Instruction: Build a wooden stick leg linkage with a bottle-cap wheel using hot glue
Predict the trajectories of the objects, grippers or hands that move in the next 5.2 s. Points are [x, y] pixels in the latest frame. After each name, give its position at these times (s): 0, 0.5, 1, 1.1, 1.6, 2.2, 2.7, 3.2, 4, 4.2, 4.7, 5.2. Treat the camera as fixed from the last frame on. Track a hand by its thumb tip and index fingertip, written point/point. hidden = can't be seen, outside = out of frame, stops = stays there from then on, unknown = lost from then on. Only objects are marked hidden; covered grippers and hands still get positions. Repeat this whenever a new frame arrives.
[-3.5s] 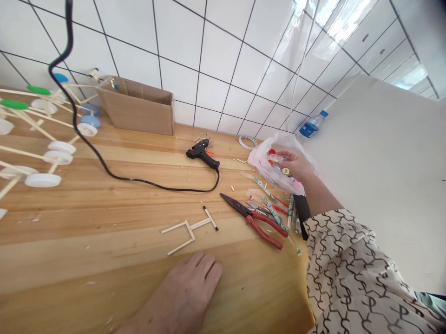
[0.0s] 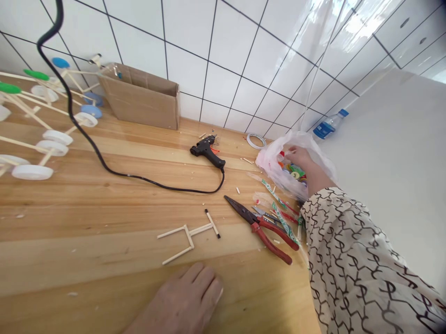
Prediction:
translucent white bottle cap with hole: hidden [298, 148] [305, 158] [306, 161] [233, 327] outside outside outside [210, 307] [211, 299] [211, 292] [213, 302]
white bottle cap: hidden [301, 159] [312, 170] [315, 173] outside outside hidden hidden [218, 300] [220, 293] [220, 289] [222, 295]
left hand: [193, 292]/[212, 299] [191, 297]/[210, 303] [200, 294]/[211, 301] [206, 291]/[213, 302] outside/[235, 324] outside [228, 329]/[225, 323] outside/[236, 306] [213, 297]/[221, 278] [211, 295]/[221, 275] [209, 289]/[221, 274] [212, 301]/[224, 285]

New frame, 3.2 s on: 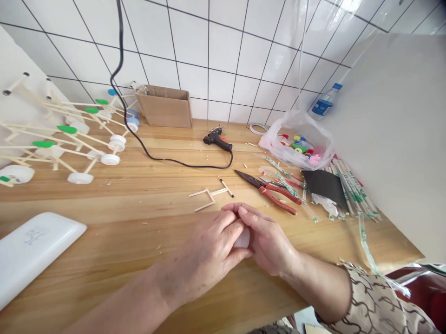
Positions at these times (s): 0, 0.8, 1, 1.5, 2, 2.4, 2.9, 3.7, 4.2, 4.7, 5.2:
translucent white bottle cap with hole: [242, 238] [229, 219] [229, 215] [229, 212] [230, 215] [231, 214] [232, 216] [232, 211] stops
left hand: [247, 250]/[249, 230] [231, 220]/[235, 207] [229, 219]/[235, 207] [227, 214]/[235, 205] [230, 219]/[237, 208] [231, 220]/[236, 206] [233, 220]/[239, 209] [235, 213]/[244, 204] [233, 215]/[242, 205] [230, 213]/[239, 201] [229, 214]/[241, 196]
right hand: [239, 208]/[228, 212] [230, 220]/[220, 219] [234, 215]/[224, 219] [236, 212]/[226, 210] [238, 215]/[237, 215] [240, 217]/[240, 215] [239, 218]/[239, 218] [238, 203]/[237, 213] [236, 206]/[237, 214] [240, 209]/[237, 208] [240, 207]/[235, 202]

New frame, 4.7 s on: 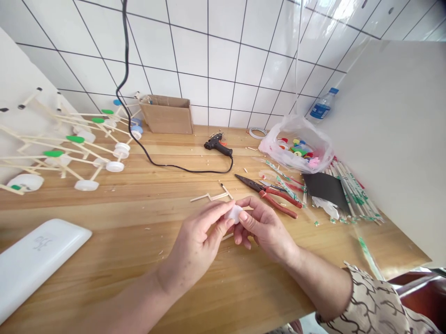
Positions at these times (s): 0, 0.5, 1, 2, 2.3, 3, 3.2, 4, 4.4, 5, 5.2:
translucent white bottle cap with hole: [233, 214] [232, 214] [230, 215] [231, 216] [230, 215] [230, 215] [231, 217] [230, 221] [230, 222] [229, 228] [229, 230]
white bottle cap: [237, 212] [236, 212] [234, 212] [232, 211] [234, 212] [237, 216] [236, 218] [234, 217] [235, 219] [234, 224] [234, 225]
left hand: [230, 218]/[238, 205] [229, 218]/[240, 201] [232, 220]/[240, 201] [228, 208]/[237, 201] [233, 211]/[240, 203] [231, 219]/[239, 204] [237, 224]/[239, 212] [234, 223]/[237, 217] [236, 227]/[237, 221] [233, 229]/[235, 230] [234, 230]/[237, 229]
right hand: [239, 213]/[237, 212] [239, 211]/[234, 206] [236, 215]/[228, 206] [238, 207]/[228, 212] [237, 207]/[227, 213] [238, 209]/[227, 216] [238, 212]/[227, 212] [236, 219]/[233, 217] [237, 221]/[234, 219] [234, 222]/[225, 235] [235, 223]/[225, 235]

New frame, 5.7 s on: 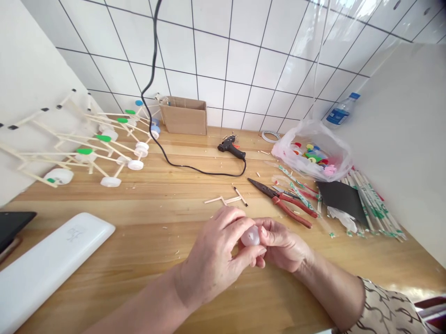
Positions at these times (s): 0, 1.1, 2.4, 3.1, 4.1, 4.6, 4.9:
translucent white bottle cap with hole: [250, 237] [247, 228] [245, 222] [246, 222] [246, 214] [230, 235] [227, 237]
left hand: [259, 241]/[258, 234] [255, 235]/[256, 227] [251, 219]/[258, 214] [250, 223]/[255, 216] [249, 220]/[253, 216] [229, 237]/[229, 244] [240, 241]/[235, 234]
right hand: [261, 230]/[241, 239] [259, 218]/[245, 236] [256, 216]/[248, 231] [254, 215]/[246, 234] [258, 216]/[250, 227] [258, 211]/[251, 221] [253, 217]/[247, 226]

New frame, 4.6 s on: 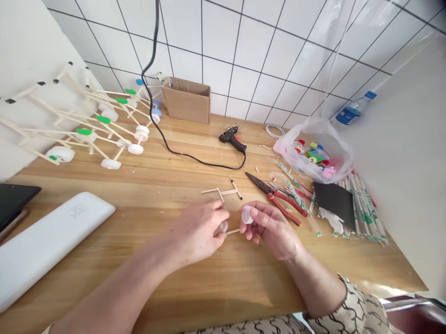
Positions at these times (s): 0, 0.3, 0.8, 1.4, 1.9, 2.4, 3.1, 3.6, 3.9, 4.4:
white bottle cap: [247, 214] [244, 219] [238, 215] [230, 199] [231, 202] [230, 199] [227, 197] [228, 198] [230, 200] [230, 202]
black-handled metal thread snips: [282, 193] [282, 193] [282, 193] [280, 191] [283, 190] [275, 200] [255, 223] [254, 224] [250, 223] [250, 221]
left hand: [221, 227]/[221, 234] [231, 232]/[227, 225] [243, 224]/[244, 215] [232, 200]/[237, 195] [230, 198]/[241, 196] [227, 193]/[241, 195] [226, 192]/[236, 192] [228, 195]/[237, 192] [230, 197]/[239, 194] [230, 202]/[237, 196]
right hand: [250, 208]/[243, 216] [245, 213]/[239, 219] [245, 215]/[237, 221] [289, 191]/[283, 192] [292, 190]/[290, 192] unknown

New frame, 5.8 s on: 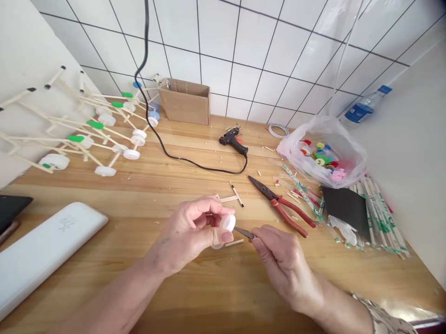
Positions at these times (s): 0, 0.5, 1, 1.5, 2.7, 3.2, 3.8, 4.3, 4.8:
white bottle cap: [228, 223] [228, 225] [229, 225] [229, 219] [220, 205] [228, 213] [229, 216] [229, 217] [231, 220]
black-handled metal thread snips: [252, 237] [251, 238] [250, 237] [248, 235] [253, 229] [251, 228] [252, 230] [250, 233] [249, 236]
left hand: [235, 235]/[233, 221] [234, 238]/[234, 222] [238, 237]/[235, 222] [241, 225]/[231, 226] [219, 201]/[231, 198] [230, 210]/[235, 211] [235, 215]/[235, 218] [237, 219]/[233, 220] [239, 225]/[238, 218]
right hand: [255, 239]/[250, 254] [253, 238]/[249, 257] [251, 236]/[248, 259] [248, 233]/[246, 256] [254, 225]/[244, 245] [253, 229]/[258, 252] [256, 235]/[250, 234] [254, 239]/[249, 231] [250, 236]/[253, 261]

